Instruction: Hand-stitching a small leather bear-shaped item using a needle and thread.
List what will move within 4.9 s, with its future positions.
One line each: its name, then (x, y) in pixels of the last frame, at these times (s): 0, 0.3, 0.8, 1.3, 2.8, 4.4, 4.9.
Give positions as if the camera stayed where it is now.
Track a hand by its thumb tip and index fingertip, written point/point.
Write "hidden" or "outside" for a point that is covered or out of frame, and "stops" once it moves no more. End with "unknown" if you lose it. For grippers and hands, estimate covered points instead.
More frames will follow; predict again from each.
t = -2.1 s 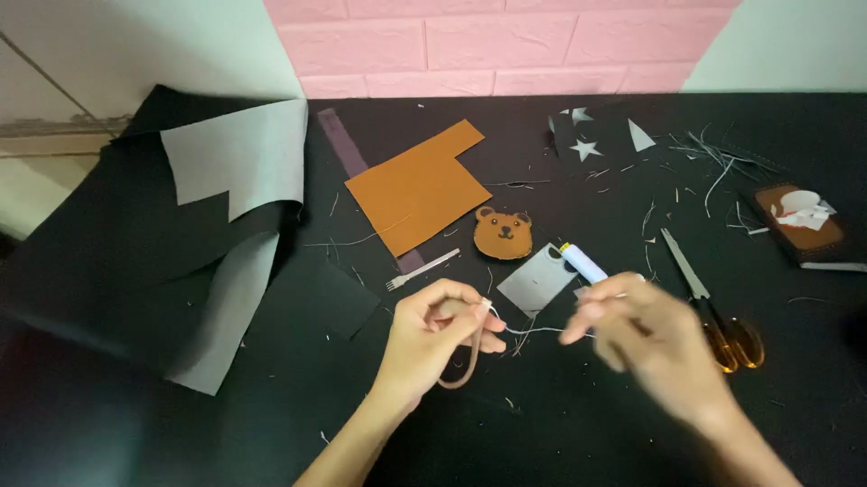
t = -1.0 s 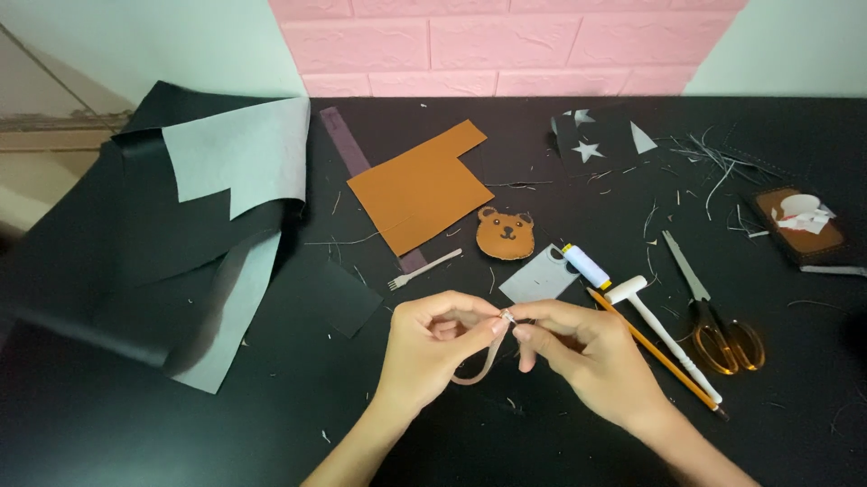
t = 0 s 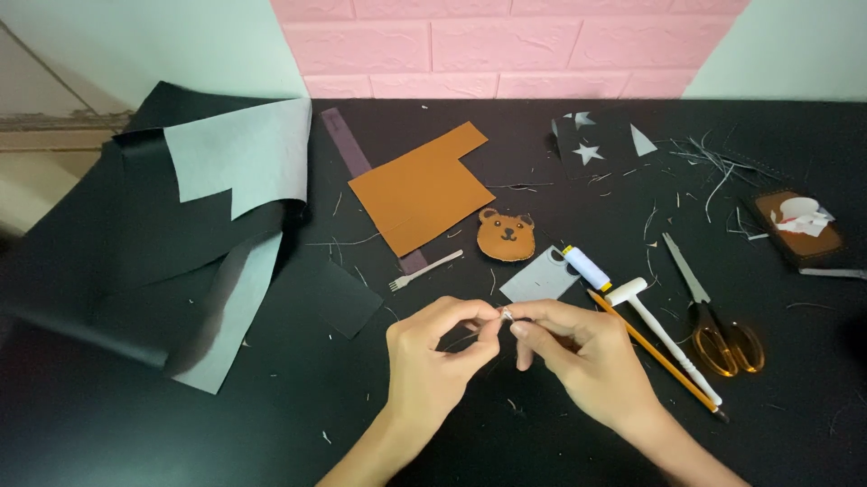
brown leather strap loop: (488, 331) (488, 329) (494, 333) (500, 327) (496, 366) (492, 353) (506, 323)
needle with white thread: (508, 318) (509, 317) (511, 321) (509, 332) (533, 333) hidden (526, 322)
left hand: (492, 324)/(497, 318) (492, 320)/(497, 316) (491, 325)/(499, 338) (471, 315)/(484, 337) (523, 361)/(524, 377) (512, 359)/(511, 368) (503, 326)/(505, 324)
right hand: (520, 331)/(501, 313) (516, 328)/(505, 342) (518, 329)/(523, 351) (526, 343)/(506, 335) (532, 294)/(529, 309) unknown

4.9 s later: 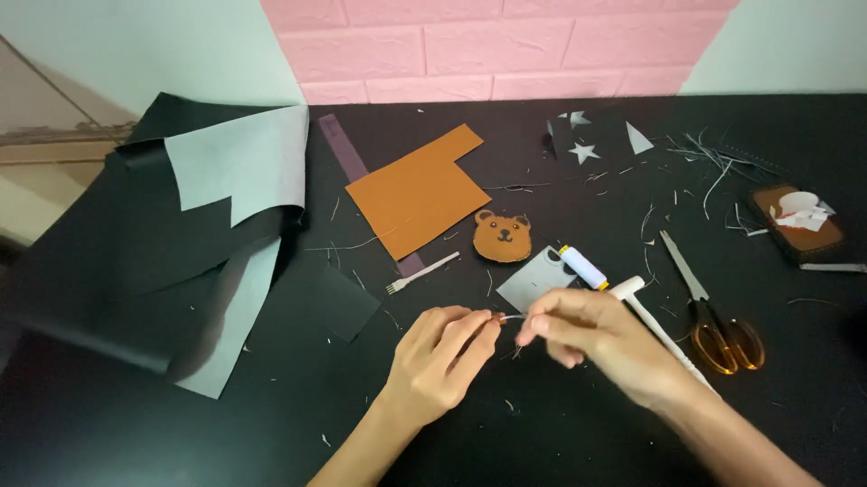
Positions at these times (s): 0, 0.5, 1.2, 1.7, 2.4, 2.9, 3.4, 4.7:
brown leather bear head: (501, 238) (501, 238) (507, 240) (506, 240) (519, 300) (512, 293) (509, 292) (495, 311)
brown leather strap loop: (496, 321) (503, 317) (493, 272) (554, 223) (525, 243) (542, 243) (535, 244) (636, 324)
needle with white thread: (518, 319) (553, 343) (565, 334) (568, 320) (560, 326) (560, 325) (561, 323) (551, 302)
left hand: (494, 324)/(495, 322) (512, 329)/(497, 291) (506, 232)/(503, 218) (515, 255)/(485, 216) (532, 308)/(526, 289) (532, 297)/(511, 260) (531, 292)/(522, 267) (507, 297)/(524, 271)
right hand: (533, 317)/(520, 334) (529, 302)/(516, 300) (538, 293)/(523, 292) (578, 250)/(565, 236) (553, 275)/(542, 269) (565, 272)/(554, 278) (557, 285)/(546, 273) (573, 311)/(558, 317)

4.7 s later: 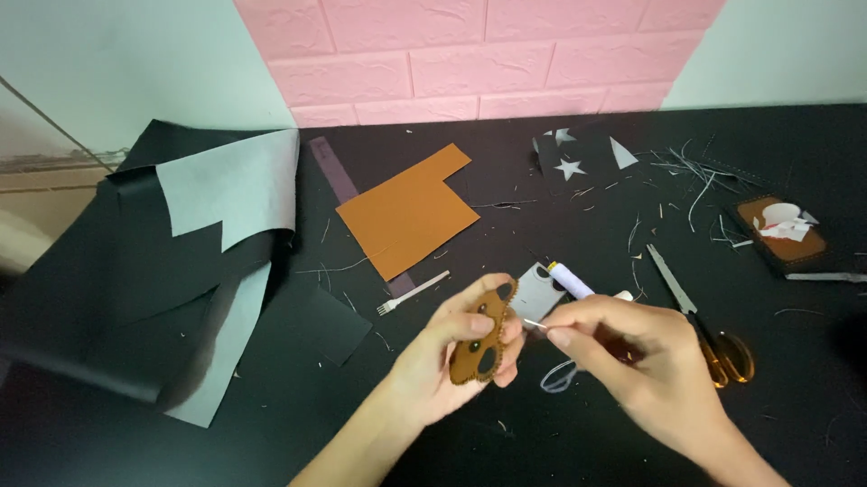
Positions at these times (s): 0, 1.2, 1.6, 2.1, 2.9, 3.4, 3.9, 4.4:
brown leather bear head: (482, 335) (492, 365) (497, 375) (497, 384) (508, 399) (515, 403) (500, 370) (504, 360)
needle with white thread: (536, 326) (531, 367) (536, 380) (540, 390) hidden hidden (554, 379) (550, 362)
left hand: (493, 322)/(510, 294) (508, 365)/(514, 313) (511, 377)/(515, 318) (515, 384)/(521, 322) (525, 412)/(533, 342) (535, 415)/(526, 338) (523, 375)/(487, 311) (530, 364)/(492, 305)
right hand: (558, 335)/(543, 341) (554, 375)/(531, 366) (565, 375)/(543, 379) (564, 374)/(542, 379) (595, 384)/(561, 378) (591, 384)/(556, 389) (561, 377)/(552, 359) (562, 354)/(553, 364)

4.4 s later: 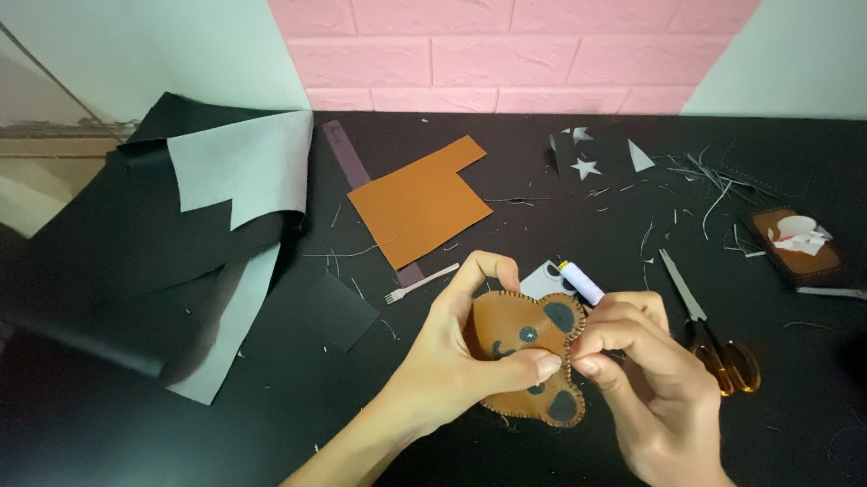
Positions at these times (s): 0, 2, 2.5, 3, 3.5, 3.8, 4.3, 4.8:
brown leather bear head: (526, 356) (475, 286) (464, 280) (462, 276) (484, 314) (470, 292) (461, 275) (480, 289)
brown leather strap loop: hidden (489, 357) (494, 269) (494, 268) (528, 259) (566, 245) (564, 268) (569, 287)
needle with white thread: (570, 361) (696, 207) (639, 254) (582, 300) (525, 346) stops
left hand: (554, 361)/(516, 300) (496, 285)/(458, 243) (485, 276)/(452, 238) (485, 276)/(457, 234) (502, 324)/(479, 255) (489, 300)/(467, 232) (493, 279)/(464, 227) (499, 303)/(473, 232)
right hand: (584, 354)/(572, 363) outside unknown

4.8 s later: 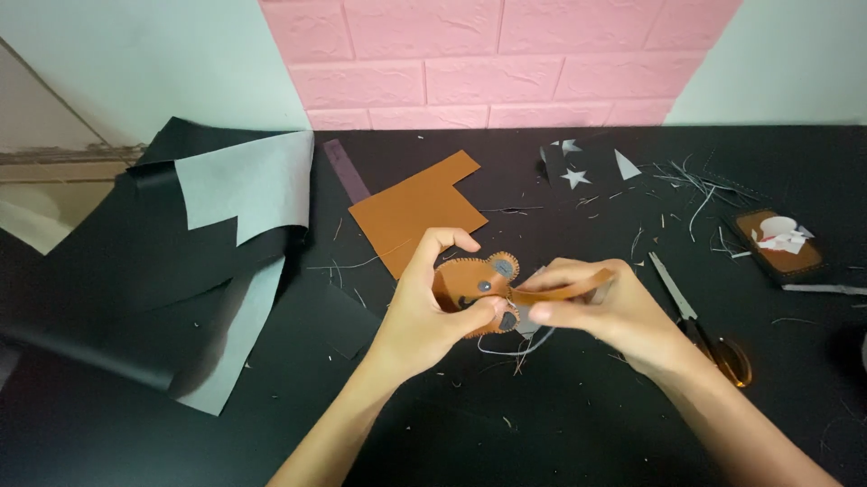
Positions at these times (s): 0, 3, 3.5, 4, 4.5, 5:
brown leather bear head: (475, 294) (438, 267) (443, 269) (470, 280) (470, 280) (466, 273)
brown leather strap loop: (559, 288) (498, 249) (502, 236) (549, 234) (541, 239) (511, 246)
needle with white thread: (515, 345) hidden hidden (517, 305) (514, 297) (516, 306)
left hand: (494, 306)/(467, 240) (460, 270)/(439, 231) (467, 263)/(444, 231) (502, 283)/(475, 240) (499, 282)/(471, 239) (491, 282)/(462, 235)

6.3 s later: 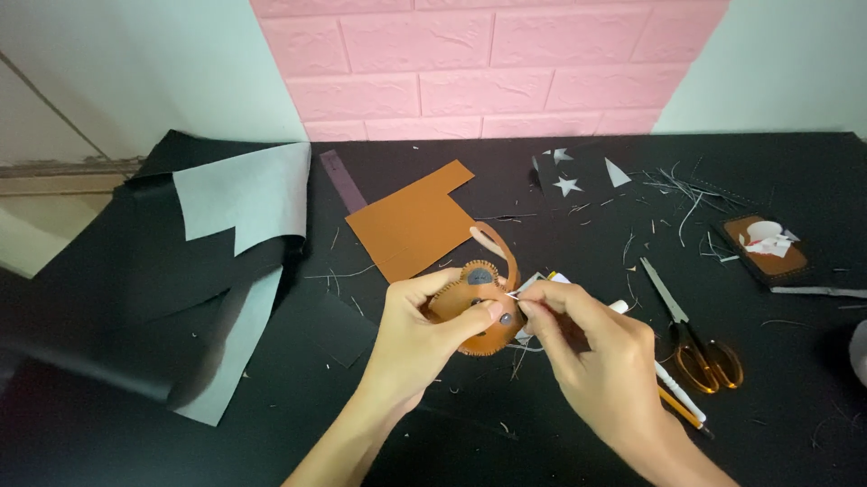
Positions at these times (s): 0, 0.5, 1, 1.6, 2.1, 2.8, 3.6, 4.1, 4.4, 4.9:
brown leather bear head: (478, 308) (471, 306) (472, 308) (474, 310) (471, 306) (484, 318) (523, 347) (529, 395) (538, 402) (528, 400)
brown leather strap loop: (497, 253) (499, 253) (500, 254) (504, 254) (505, 253) (509, 233) (601, 316) (657, 356) (677, 374) (674, 402)
needle with white thread: (515, 296) (513, 295) (512, 297) (515, 299) (514, 301) (518, 307) (517, 299) (554, 339) (566, 353) (567, 364)
left hand: (500, 304)/(505, 292) (492, 307)/(499, 285) (495, 307)/(500, 287) (497, 306)/(504, 289) (498, 309)/(506, 287) (499, 304)/(500, 289) (518, 354)/(525, 324) (562, 410)/(571, 387) (559, 426)/(585, 404) (562, 461)/(585, 424)
right hand: (529, 312)/(523, 298) (533, 318)/(523, 296) (538, 318)/(524, 297) (539, 323)/(525, 300) (539, 321)/(527, 299) (535, 310)/(525, 313) (547, 356)/(529, 327) (589, 386)/(585, 365) (608, 396)/(594, 373) (603, 410)/(600, 388)

